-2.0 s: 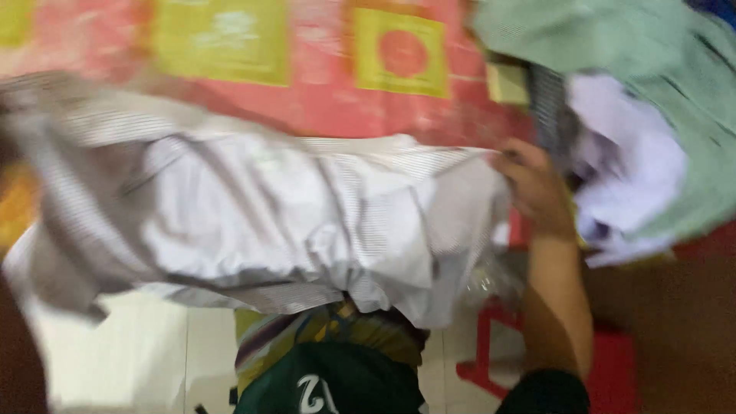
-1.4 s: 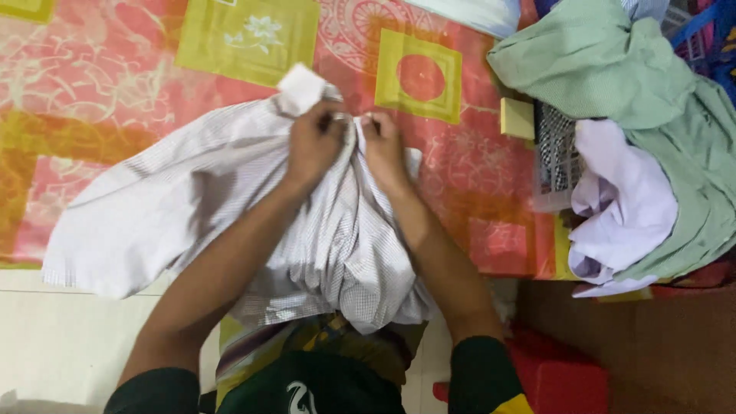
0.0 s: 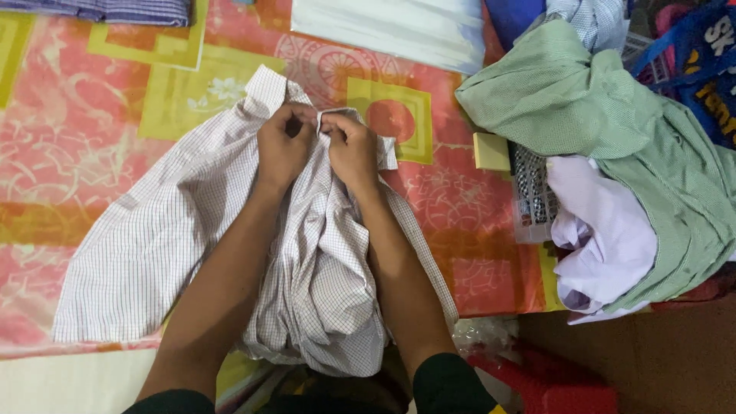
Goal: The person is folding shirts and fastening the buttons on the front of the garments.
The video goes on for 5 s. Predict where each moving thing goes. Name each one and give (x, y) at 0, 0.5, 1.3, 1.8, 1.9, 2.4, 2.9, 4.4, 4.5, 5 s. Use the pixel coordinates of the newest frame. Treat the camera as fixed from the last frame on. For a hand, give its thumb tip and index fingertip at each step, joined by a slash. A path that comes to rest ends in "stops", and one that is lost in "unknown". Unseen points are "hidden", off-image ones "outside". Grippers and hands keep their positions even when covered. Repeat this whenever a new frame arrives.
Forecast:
left hand: (314, 121)/(314, 113) (318, 122)/(321, 117) (317, 122)/(312, 122) (318, 126)/(318, 118) (317, 126)/(317, 118) (320, 127)/(319, 119) (300, 111)/(302, 105) (292, 154)/(282, 154) (292, 154)/(287, 153) (302, 134)/(303, 131)
right hand: (331, 124)/(319, 119) (327, 131)/(326, 125) (323, 132)/(323, 127) (330, 127)/(323, 125) (331, 126)/(324, 124) (329, 130)/(322, 125) (333, 142)/(331, 121) (314, 157)/(318, 146) (303, 159)/(307, 151) (313, 144)/(322, 134)

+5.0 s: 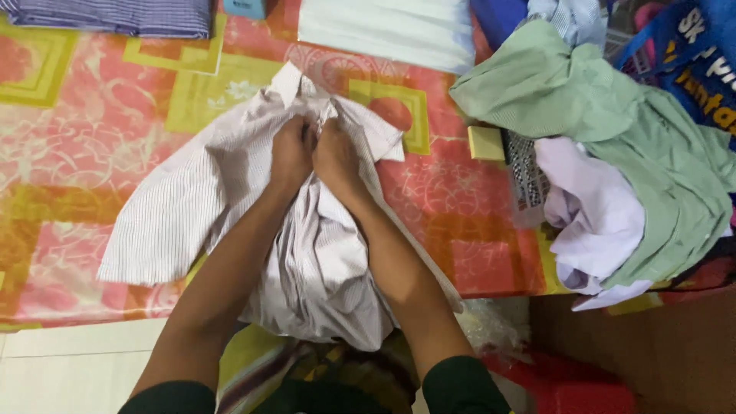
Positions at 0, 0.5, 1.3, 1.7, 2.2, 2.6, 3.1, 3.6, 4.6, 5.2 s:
white checked shirt: (299, 213) (300, 201) stops
left hand: (310, 129)/(311, 126) (315, 115)/(314, 107) (320, 118)/(321, 114) (317, 119)/(317, 114) (320, 128)/(323, 123) (315, 129)/(321, 125) (316, 126)/(316, 125) (312, 125)/(312, 126) (318, 126)/(313, 119) (317, 126)/(312, 116)
right hand: (320, 136)/(328, 128) (329, 120)/(333, 118) (324, 118)/(325, 116) (323, 122)/(322, 117) (326, 130)/(323, 121) stops

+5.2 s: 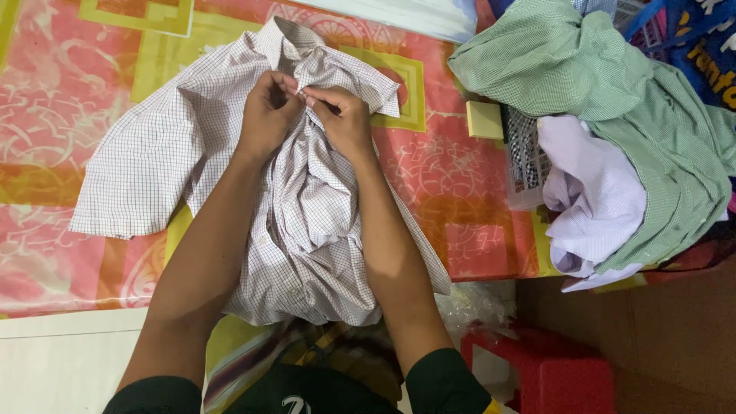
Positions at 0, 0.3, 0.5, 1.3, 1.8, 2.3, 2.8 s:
white checked shirt: (285, 176) (283, 178) (283, 177) (280, 191) (282, 194) (289, 176) (287, 173)
left hand: (301, 98)/(295, 87) (295, 90)/(291, 88) (288, 85)/(280, 85) (276, 139)/(270, 137) (292, 132)/(293, 124) (292, 97)/(290, 91) (293, 96)/(289, 87)
right hand: (308, 101)/(304, 89) (309, 118)/(309, 98) (324, 124)/(331, 127) (343, 132)/(347, 130) (322, 117)/(325, 117) (300, 99)/(305, 97) (301, 96)/(304, 92)

